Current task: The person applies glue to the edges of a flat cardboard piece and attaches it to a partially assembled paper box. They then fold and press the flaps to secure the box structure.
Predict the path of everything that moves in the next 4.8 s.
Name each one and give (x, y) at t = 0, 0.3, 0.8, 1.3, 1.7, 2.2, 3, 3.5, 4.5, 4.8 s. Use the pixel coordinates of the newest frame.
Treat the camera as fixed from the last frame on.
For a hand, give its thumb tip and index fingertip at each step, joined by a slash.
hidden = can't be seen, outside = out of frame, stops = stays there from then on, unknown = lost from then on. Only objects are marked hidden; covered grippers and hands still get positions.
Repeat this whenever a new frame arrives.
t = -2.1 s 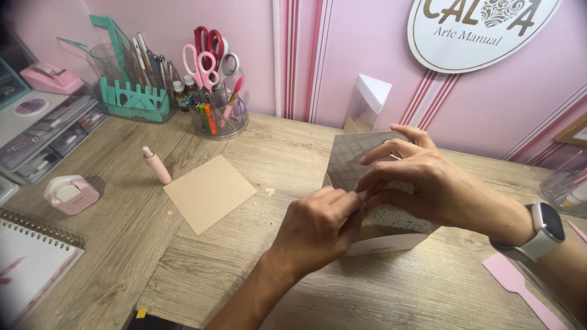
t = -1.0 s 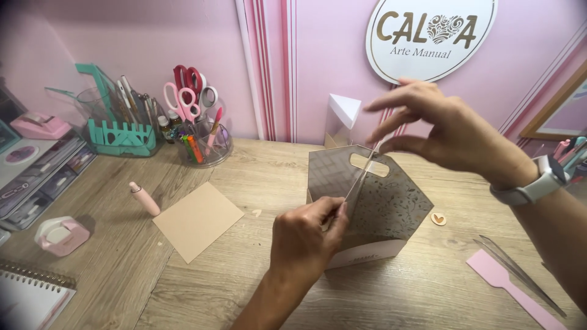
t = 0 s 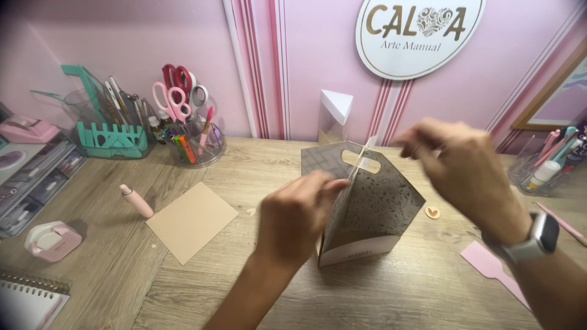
left hand: (342, 188)/(338, 184) (364, 158)/(359, 167) (361, 160)/(358, 163) (359, 163)/(363, 155) (365, 148)/(355, 157) (364, 170)/(360, 166) (364, 153)/(370, 142) (356, 169)/(372, 152) (358, 168)/(359, 146) (358, 166)/(360, 141)
right hand: (407, 137)/(399, 144) (372, 154)/(371, 154) (376, 161)/(373, 150) (368, 151)/(369, 157) (377, 163)/(375, 154) (372, 152)/(375, 158) (380, 164)/(380, 158) (385, 167)/(381, 160) (376, 161)/(374, 152) (371, 151)/(370, 154)

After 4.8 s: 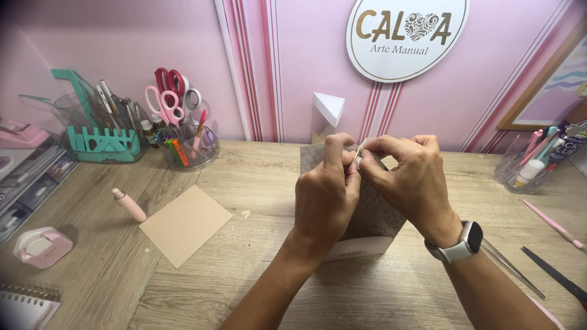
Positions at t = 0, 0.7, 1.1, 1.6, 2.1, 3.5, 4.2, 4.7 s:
patterned paper caddy box with crossed dividers: (353, 202) (353, 203) (360, 204) (359, 204) (355, 203) (356, 201) (350, 204) (335, 212)
left hand: (352, 168)/(352, 143) (359, 153)/(354, 134) (363, 150)/(365, 128) (366, 184)/(348, 145) (349, 188)/(341, 162) (341, 212)/(324, 168) (339, 242)/(345, 239) (338, 266)/(325, 247)
right hand: (364, 152)/(362, 155) (369, 170)/(368, 159) (368, 166)/(368, 161) (370, 177)/(374, 179) (367, 184)/(368, 183) (380, 216)/(387, 216) (387, 255)/(387, 231) (387, 221)/(405, 185)

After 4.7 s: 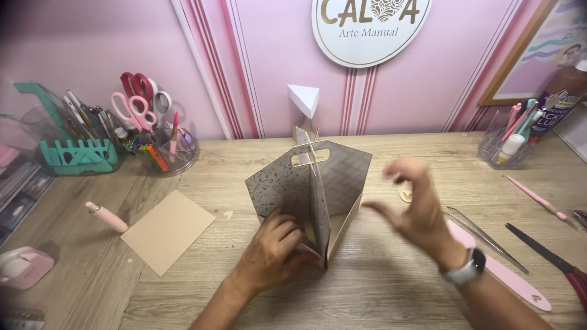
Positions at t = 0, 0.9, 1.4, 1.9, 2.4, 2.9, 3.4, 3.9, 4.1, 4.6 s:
patterned paper caddy box with crossed dividers: (312, 205) (323, 182) (320, 182) (324, 206) (325, 211) (331, 209) (328, 208) (324, 200) stops
left hand: (317, 259)/(303, 241) (349, 277)/(333, 205) (353, 267)/(331, 211) (333, 283)/(354, 265) (354, 278)/(342, 265) (373, 250)/(365, 234) (374, 219)/(359, 229) (383, 213)/(361, 218) (371, 209)/(363, 214) (381, 240)/(366, 236)
right hand: (363, 210)/(378, 172) (377, 193)/(373, 193) (351, 227)/(386, 162) (363, 238)/(362, 175) (356, 245)/(360, 186) (359, 250)/(371, 240) (359, 261)/(365, 259) (368, 231)/(373, 227) (363, 233)/(371, 232) (380, 249)/(383, 254)

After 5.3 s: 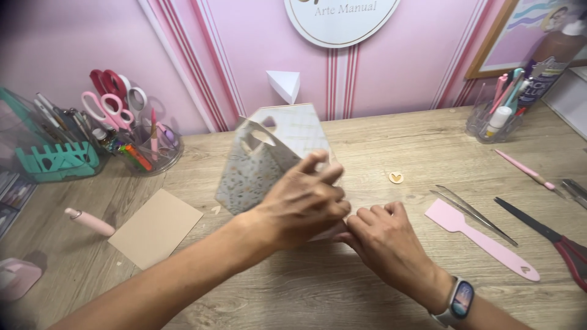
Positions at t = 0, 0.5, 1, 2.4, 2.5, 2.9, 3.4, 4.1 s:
patterned paper caddy box with crossed dividers: (284, 177) (280, 175) (287, 183) (314, 175) (314, 173) (308, 173) (312, 171) (313, 169)
left hand: (346, 220)/(324, 214) (320, 184)/(312, 206) (348, 221)/(339, 221) (269, 245)/(284, 223) (267, 244)/(284, 222) (272, 246)/(263, 231) (267, 238)/(270, 241) (275, 235)/(275, 238)
right hand: (337, 233)/(355, 233) (334, 234)/(353, 236) (351, 232)/(355, 221) (347, 223)/(350, 209) (347, 222)/(351, 209) (348, 227)/(357, 221) (342, 221)/(352, 218) (345, 219)/(349, 219)

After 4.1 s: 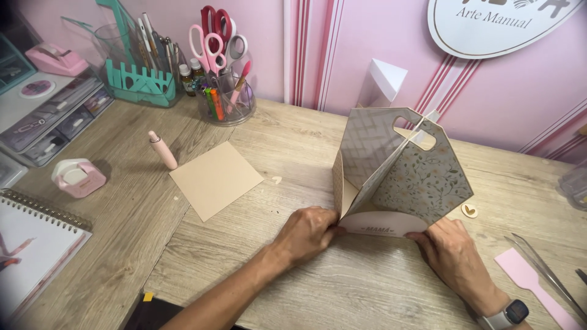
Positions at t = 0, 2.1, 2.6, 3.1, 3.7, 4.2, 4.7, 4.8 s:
patterned paper caddy box with crossed dividers: (393, 175) hidden hidden (409, 226) (375, 192) (389, 186) (388, 179) (389, 179)
left hand: (331, 227)/(331, 230) (333, 230)/(327, 244) (330, 233)/(327, 246) (323, 225)/(322, 237) (334, 237)/(325, 230) (342, 241)/(329, 234) (340, 254)/(323, 240) (340, 254)/(323, 240)

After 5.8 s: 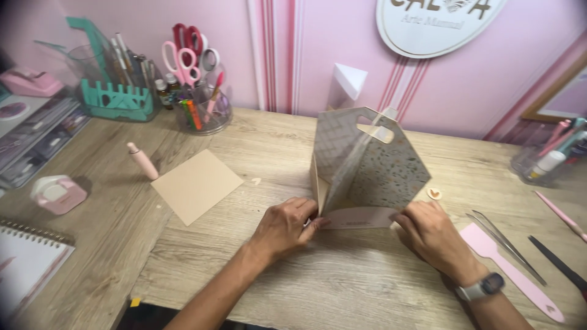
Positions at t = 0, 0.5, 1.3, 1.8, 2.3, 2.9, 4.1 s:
left hand: (326, 220)/(310, 218) (325, 206)/(320, 199) (313, 207)/(314, 210) (315, 208)/(315, 211) (315, 204)/(314, 219) (326, 212)/(331, 204) (334, 220)/(331, 210)
right hand: (394, 224)/(397, 224) (410, 207)/(418, 195) (395, 211)/(405, 222) (390, 204)/(404, 203) (390, 203)/(403, 200) (360, 220)/(355, 202) (341, 223)/(348, 219)

